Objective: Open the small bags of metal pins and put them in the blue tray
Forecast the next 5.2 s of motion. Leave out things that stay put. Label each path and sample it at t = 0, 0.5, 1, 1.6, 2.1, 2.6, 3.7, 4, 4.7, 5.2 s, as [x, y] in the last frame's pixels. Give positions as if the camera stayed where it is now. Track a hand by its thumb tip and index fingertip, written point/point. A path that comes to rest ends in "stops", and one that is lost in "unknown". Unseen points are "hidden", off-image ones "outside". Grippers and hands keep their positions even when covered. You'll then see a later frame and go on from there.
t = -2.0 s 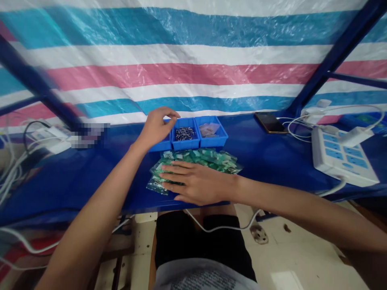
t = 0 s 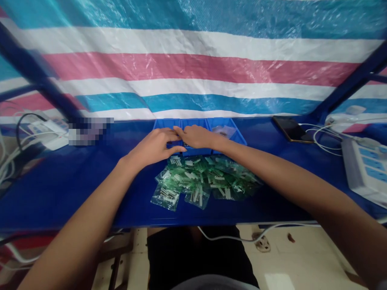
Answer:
bunch of loose metal pins: [196, 139] [196, 139] [196, 139] [196, 139] [196, 139] [196, 139] [197, 141] [196, 141] [205, 133] [201, 154]
left hand: [186, 150]/[184, 144] [184, 149]/[185, 142] [187, 149]/[187, 140] [194, 147]/[194, 137] [190, 145]/[193, 143] [198, 104]/[193, 114] [192, 144]/[189, 139] [192, 146]/[189, 139] [192, 150]/[191, 139] [193, 151]/[192, 144]
right hand: [175, 147]/[175, 138] [166, 127]/[191, 136] [182, 137]/[195, 140] [200, 125]/[210, 132] [218, 192]/[219, 162] [203, 139]/[194, 143] [199, 141]/[194, 148] [201, 140]/[197, 147] [202, 126]/[201, 128] [206, 147]/[200, 157]

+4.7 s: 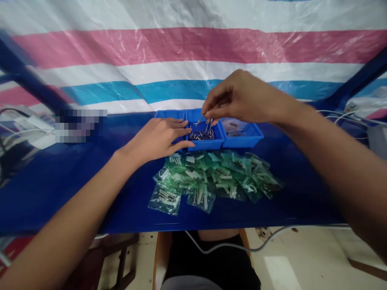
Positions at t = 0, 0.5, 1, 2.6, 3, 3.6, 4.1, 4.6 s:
bunch of loose metal pins: [209, 125] [204, 150] hidden hidden [198, 135] [208, 145] [201, 156] [201, 156]
right hand: [205, 116]/[203, 119] [210, 141]/[203, 153] [198, 136]/[199, 143] [207, 135]/[196, 143] [205, 134]/[200, 137] [213, 145]/[208, 152] [214, 129]/[205, 135] [206, 133]/[198, 138]

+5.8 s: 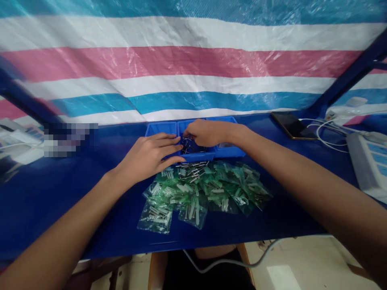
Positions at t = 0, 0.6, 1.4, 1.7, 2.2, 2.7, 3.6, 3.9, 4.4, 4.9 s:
left hand: [184, 160]/[183, 149] [185, 160]/[183, 148] [178, 148]/[181, 149] [181, 153]/[182, 148] [183, 158]/[182, 149] [184, 158]/[183, 148] [184, 157]/[182, 150] [184, 158]/[182, 149] [184, 163]/[184, 148] [184, 161]/[183, 150]

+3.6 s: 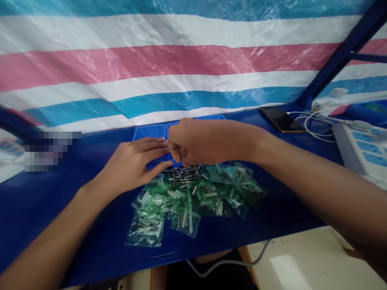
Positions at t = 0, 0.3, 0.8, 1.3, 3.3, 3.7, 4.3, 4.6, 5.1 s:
right hand: [186, 156]/[183, 164] [189, 156]/[185, 159] [189, 135]/[188, 144] [183, 144]/[176, 153] [167, 158]/[167, 150] [161, 157]/[165, 153] [177, 157]/[176, 158] [181, 160]/[179, 160] [181, 142]/[185, 151]

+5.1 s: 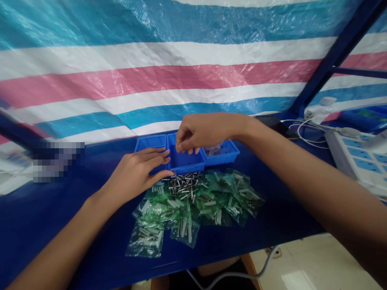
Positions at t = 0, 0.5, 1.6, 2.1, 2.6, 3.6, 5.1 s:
right hand: [181, 152]/[185, 160] [171, 173]/[175, 168] [179, 165]/[181, 168] [187, 160]/[185, 169] [186, 155]/[177, 164] [179, 158]/[184, 170] [172, 139]/[182, 149]

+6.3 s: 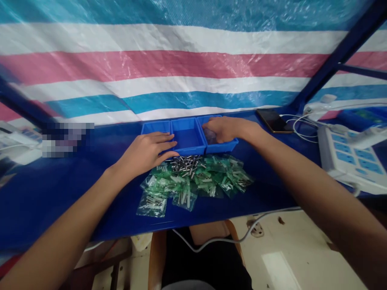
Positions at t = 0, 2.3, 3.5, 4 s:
small clear bag of pins: hidden [208, 175] [215, 164] [207, 172]
small clear bag of pins: hidden [183, 198] [184, 194] [189, 203]
left hand: [180, 154]/[179, 146] [174, 244]/[187, 212] [176, 228]/[188, 207] [187, 247]/[196, 222]

